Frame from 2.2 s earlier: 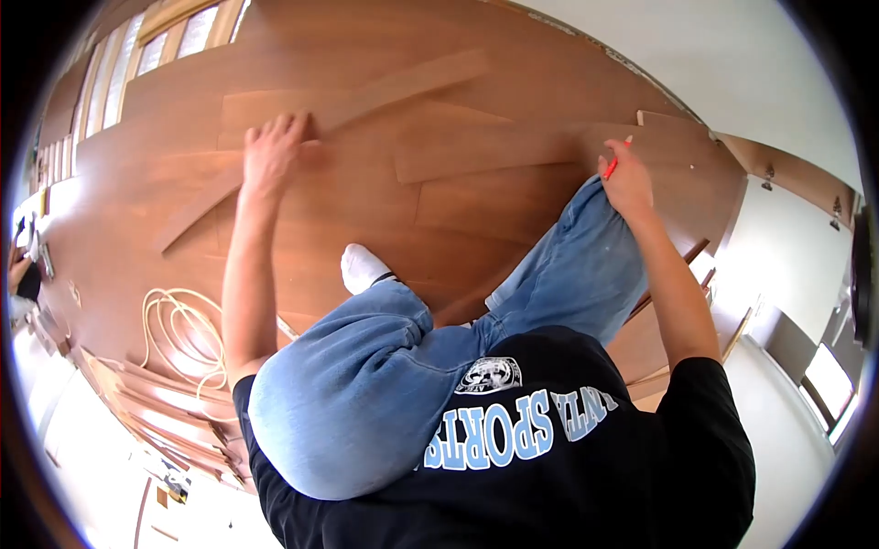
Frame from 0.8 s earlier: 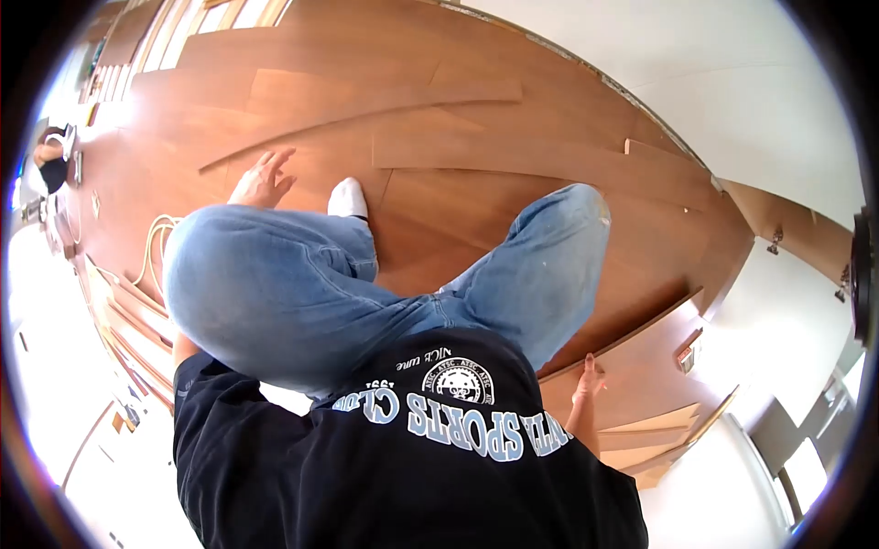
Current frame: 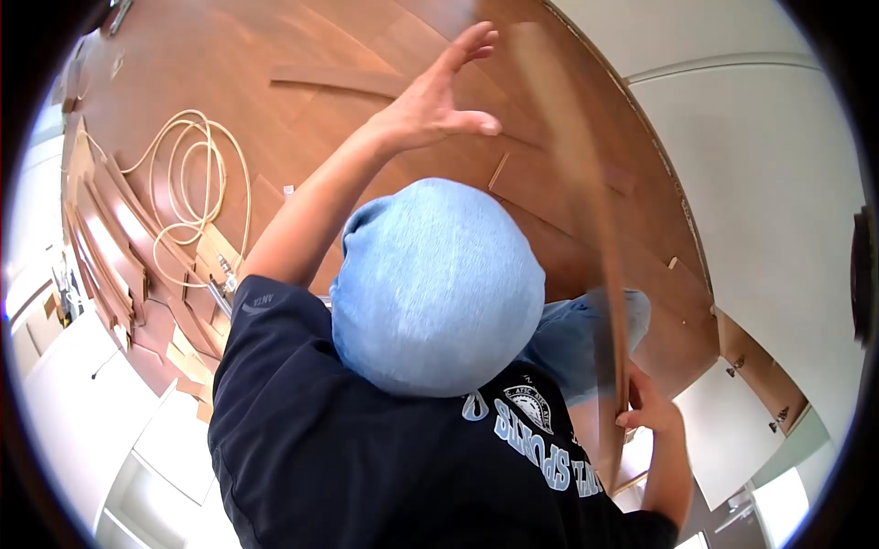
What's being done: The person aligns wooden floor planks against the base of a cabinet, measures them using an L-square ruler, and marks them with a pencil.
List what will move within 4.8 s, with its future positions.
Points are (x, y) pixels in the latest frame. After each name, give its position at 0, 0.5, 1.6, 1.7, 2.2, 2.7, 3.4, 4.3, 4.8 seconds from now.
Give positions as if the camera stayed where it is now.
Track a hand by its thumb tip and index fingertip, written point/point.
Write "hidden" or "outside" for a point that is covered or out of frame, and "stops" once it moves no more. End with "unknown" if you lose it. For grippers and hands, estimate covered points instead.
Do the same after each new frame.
wide floor plank with pale printed underside: (599, 240) (512, 167) (509, 164) (510, 165) (511, 164) (528, 178) (531, 181) (534, 178) (513, 165)
left hand: (497, 129)/(484, 37) (348, 88)/(341, 92) (375, 88)/(354, 88) (374, 88)/(353, 88) (373, 91)/(352, 90) (357, 97)/(343, 95) (355, 96)/(341, 94) (359, 95)/(343, 94) (365, 87)/(352, 89)
right hand: (618, 420)/(613, 350) (606, 208)/(606, 196) (662, 255)/(655, 268) (661, 254)/(653, 266) (662, 254)/(654, 260) (661, 250)/(654, 258) (661, 244)/(656, 260) (662, 242)/(656, 257) (662, 252)/(654, 262)

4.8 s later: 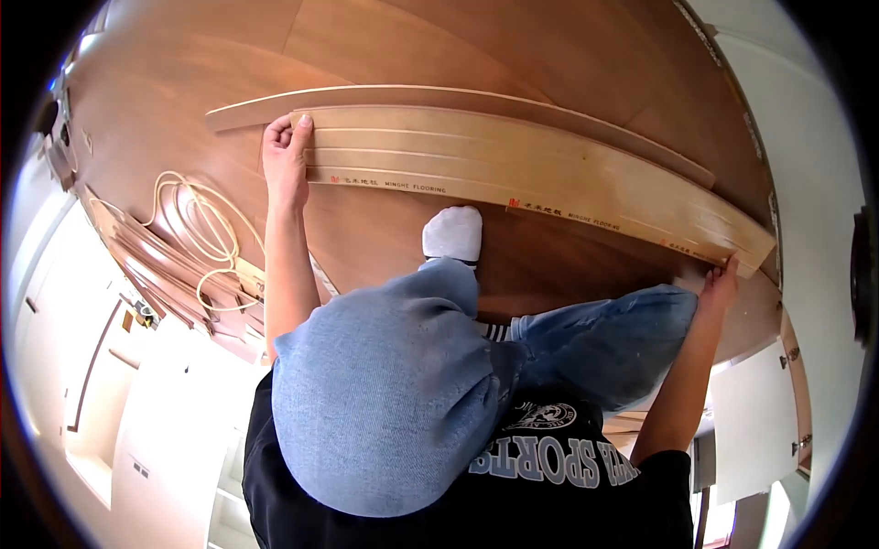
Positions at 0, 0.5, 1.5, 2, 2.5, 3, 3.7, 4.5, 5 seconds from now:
wide floor plank with pale printed underside: (538, 165) (539, 164) (539, 165) (541, 169) (580, 180) (530, 160) (509, 156) (527, 160) (563, 173)
red pencil: hidden hidden hidden hidden hidden (743, 288) (468, 102) (587, 139) (767, 252)
left hand: (304, 118)/(296, 116) (304, 119)/(298, 115) (304, 119)/(295, 115) (291, 125)/(282, 125) (560, 216)/(597, 184) (557, 221)/(592, 184) (563, 211)/(592, 174) (558, 218)/(586, 185) (556, 221)/(592, 185)
right hand: (735, 254)/(725, 256) (736, 254)/(726, 258) (735, 255)/(725, 257) (734, 256)/(726, 257) (734, 251)/(725, 262) (739, 264)/(746, 271) (447, 96)/(456, 99) (569, 134)/(575, 131) (763, 246)/(758, 237)

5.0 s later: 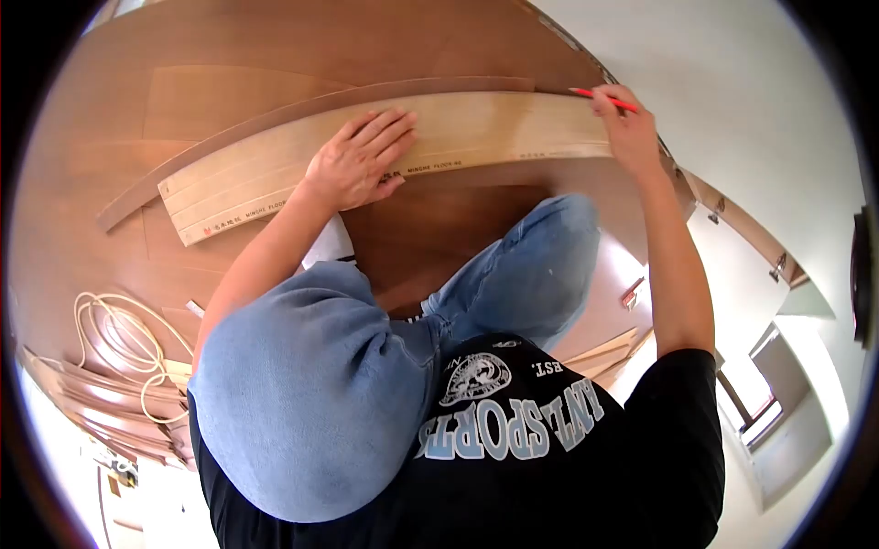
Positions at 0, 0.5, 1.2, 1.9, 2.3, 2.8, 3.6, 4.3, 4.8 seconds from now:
narrow brown wood strip: (302, 108) (302, 108) (302, 108) (302, 108) (302, 108) (302, 108) (302, 108) (302, 108) (261, 104)
wide floor plank with pale printed underside: (391, 140) (399, 134) (442, 194) (610, 312) (582, 305) (571, 261) hidden hidden hidden
wide brown floor plank: hidden hidden hidden (577, 234) (577, 234) (550, 235) (343, 216) (250, 253) (237, 254)
red pencil: (604, 99) (582, 159) (461, 183) (614, 368) (591, 355) (568, 342) (523, 140) (353, 171) (362, 65)
left hand: (398, 177)/(411, 131) (373, 200)/(394, 130) (362, 276)/(378, 224) (336, 203)/(331, 173) (385, 196)/(403, 145) (354, 208)/(360, 159) (191, 265)/(179, 220) (281, 256)/(258, 207) (270, 250)/(249, 203)
right hand: (595, 94)/(590, 94) (567, 163)/(566, 152) (473, 223)/(464, 210) (601, 361)/(602, 360) (554, 331)/(540, 336) (555, 312)/(558, 317) (504, 198)/(498, 149) (359, 240)/(334, 195) (371, 127)/(360, 84)

